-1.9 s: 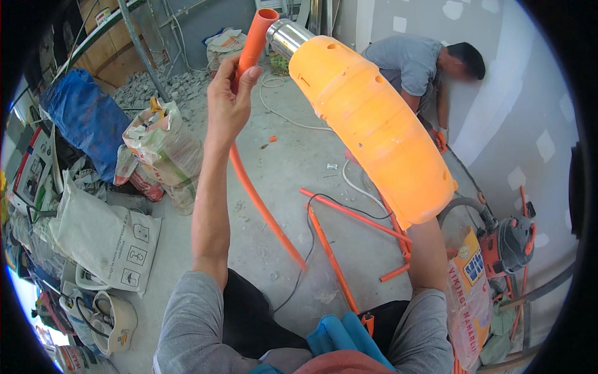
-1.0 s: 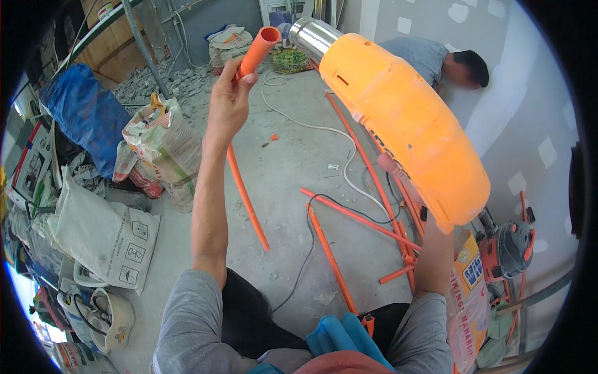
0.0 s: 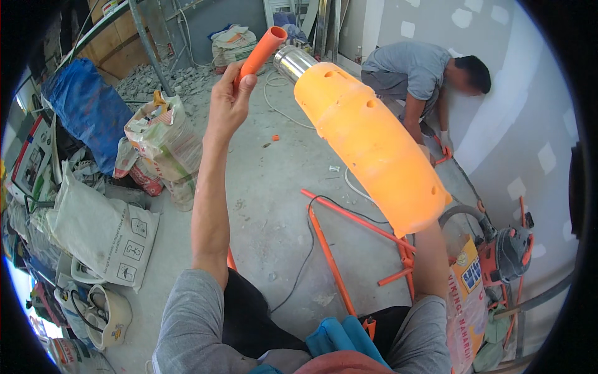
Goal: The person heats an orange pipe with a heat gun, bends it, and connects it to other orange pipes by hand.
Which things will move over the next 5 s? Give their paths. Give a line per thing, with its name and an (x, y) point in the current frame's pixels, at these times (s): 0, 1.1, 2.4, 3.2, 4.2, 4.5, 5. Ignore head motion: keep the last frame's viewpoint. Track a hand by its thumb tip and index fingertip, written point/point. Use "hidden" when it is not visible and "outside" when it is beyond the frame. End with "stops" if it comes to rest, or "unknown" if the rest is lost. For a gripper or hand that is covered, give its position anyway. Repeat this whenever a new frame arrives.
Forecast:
yellow-orange heat gun: (369, 140) (383, 127) (402, 124) (427, 129) (456, 141) (461, 138) (473, 145)
bent orange pipe: (250, 65) (272, 60) (257, 168) (281, 177) (291, 176) (293, 178) (296, 172)
left hand: (255, 74)/(253, 64) (272, 71)/(276, 68) (292, 74)/(306, 85) (310, 69)/(330, 91) (339, 78)/(351, 102) (339, 79)/(351, 99) (348, 74)/(358, 94)
right hand: (403, 153)/(401, 127) (407, 148)/(406, 122) (408, 144)/(402, 119) (429, 162)/(424, 133) (471, 180)/(453, 146) (439, 174)/(449, 143) (463, 180)/(462, 149)

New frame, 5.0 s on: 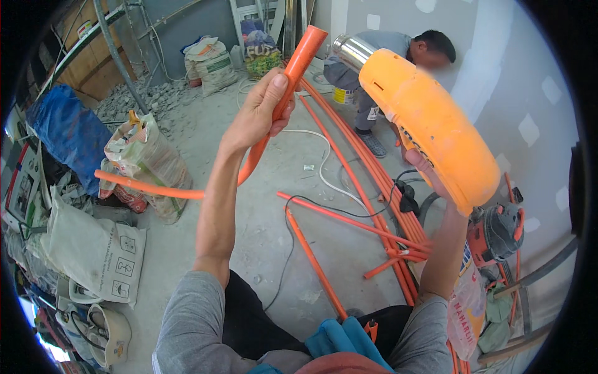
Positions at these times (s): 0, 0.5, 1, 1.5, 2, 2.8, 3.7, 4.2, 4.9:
yellow-orange heat gun: (428, 122) (426, 125) (422, 126) (444, 121) (426, 123) (409, 124) (400, 114) (390, 110) (383, 108)
bent orange pipe: (246, 173) (249, 172) (252, 174) (254, 170) (250, 170) (250, 161) (230, 168) (221, 173) (214, 173)
left hand: (282, 74)/(299, 91) (279, 70)/(302, 90) (290, 78)/(299, 92) (291, 75)/(306, 89) (269, 68)/(293, 87) (281, 76)/(291, 84) (267, 79)/(265, 83) (254, 79)/(259, 85) (239, 77)/(253, 74)
right hand: (421, 159)/(418, 128) (409, 164)/(418, 130) (415, 161)/(423, 127) (422, 168)/(430, 127) (428, 164)/(426, 129) (423, 160)/(417, 123) (402, 151)/(399, 117) (389, 145)/(386, 113) (379, 142)/(377, 110)

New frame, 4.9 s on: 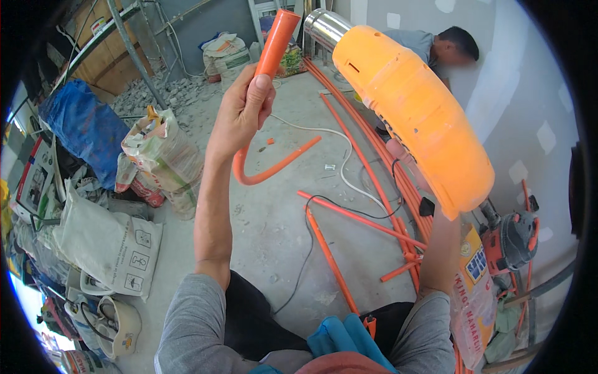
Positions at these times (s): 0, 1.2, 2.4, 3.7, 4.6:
yellow-orange heat gun: (413, 112) (398, 114) (386, 126) (389, 123) (382, 125)
bent orange pipe: (239, 173) (230, 174) (234, 170) (253, 167) (272, 158)
left hand: (267, 74)/(281, 72) (256, 74)/(263, 74) (258, 74)/(269, 71) stops
right hand: (408, 147)/(407, 114) (396, 142)/(393, 111) (381, 130)/(380, 103) (376, 127)/(375, 102) (373, 127)/(372, 103)

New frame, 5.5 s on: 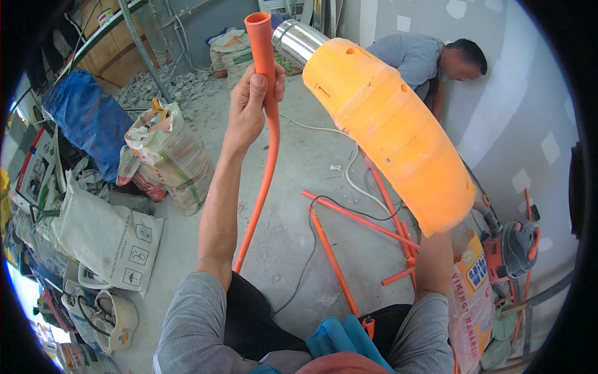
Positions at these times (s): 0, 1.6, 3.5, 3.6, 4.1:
yellow-orange heat gun: (388, 126) (420, 115) (283, 196) stops
bent orange pipe: (273, 154) (219, 157) hidden hidden (231, 134)
straight orange pipe: (335, 263) (335, 263) (335, 263) (337, 270) (371, 280)
left hand: (258, 73)/(283, 72) (233, 66)/(247, 72) unknown
right hand: (383, 133)/(383, 110) (384, 137)/(387, 117) (331, 265)/(338, 251) (336, 274)/(341, 267) (387, 294)/(383, 300)

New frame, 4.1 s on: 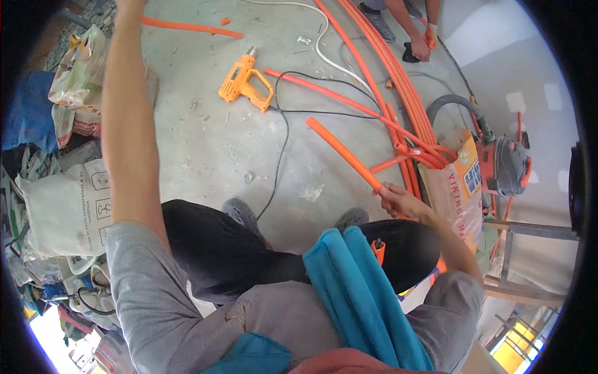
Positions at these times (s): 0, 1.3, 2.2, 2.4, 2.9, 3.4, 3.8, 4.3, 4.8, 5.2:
bent orange pipe: (159, 23) (182, 91) hidden hidden hidden hidden outside outside hidden outside
straight orange pipe: (374, 182) (537, 163) hidden hidden (321, 68) (334, 32) (340, 32) (336, 29) (340, 33) (332, 46)
left hand: outside (144, 76)/(151, 63) unknown
right hand: (381, 189)/(376, 196) (409, 149)/(406, 112) (403, 125)/(395, 83) (373, 125)/(370, 86) (377, 114)/(380, 74) (384, 98)/(388, 60) (384, 98)/(389, 59) (385, 98)/(388, 59) (380, 98)/(378, 68) (379, 102)/(378, 72)

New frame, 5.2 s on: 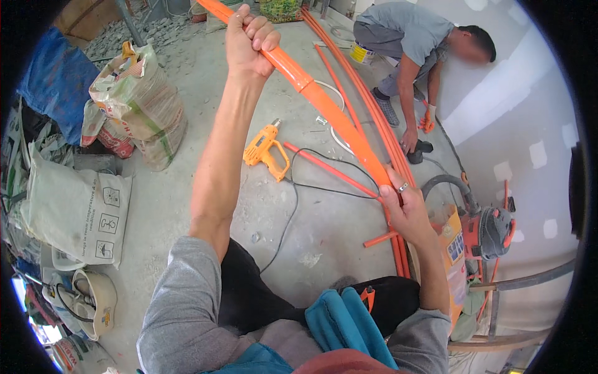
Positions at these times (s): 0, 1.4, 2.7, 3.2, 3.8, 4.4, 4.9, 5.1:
bent orange pipe: (213, 7) outside outside outside outside (264, 2) stops
straight orange pipe: (374, 166) (361, 169) (359, 177) (365, 176) (364, 173) (363, 177) (371, 172) (369, 171)
left hand: (243, 9)/(241, 27) (247, 3)/(236, 22) outside/(236, 17) (284, 1)/(266, 22) (286, 11)/(275, 25) (306, 16)/(288, 34) (297, 0)/(293, 25) (301, 4)/(293, 30)
right hand: (384, 188)/(385, 164) (364, 184)/(368, 167) (375, 182)/(364, 207) (365, 185)/(366, 196) (359, 183)/(367, 188) (371, 177)/(369, 205) (382, 177)/(373, 206) (379, 177)/(371, 206)

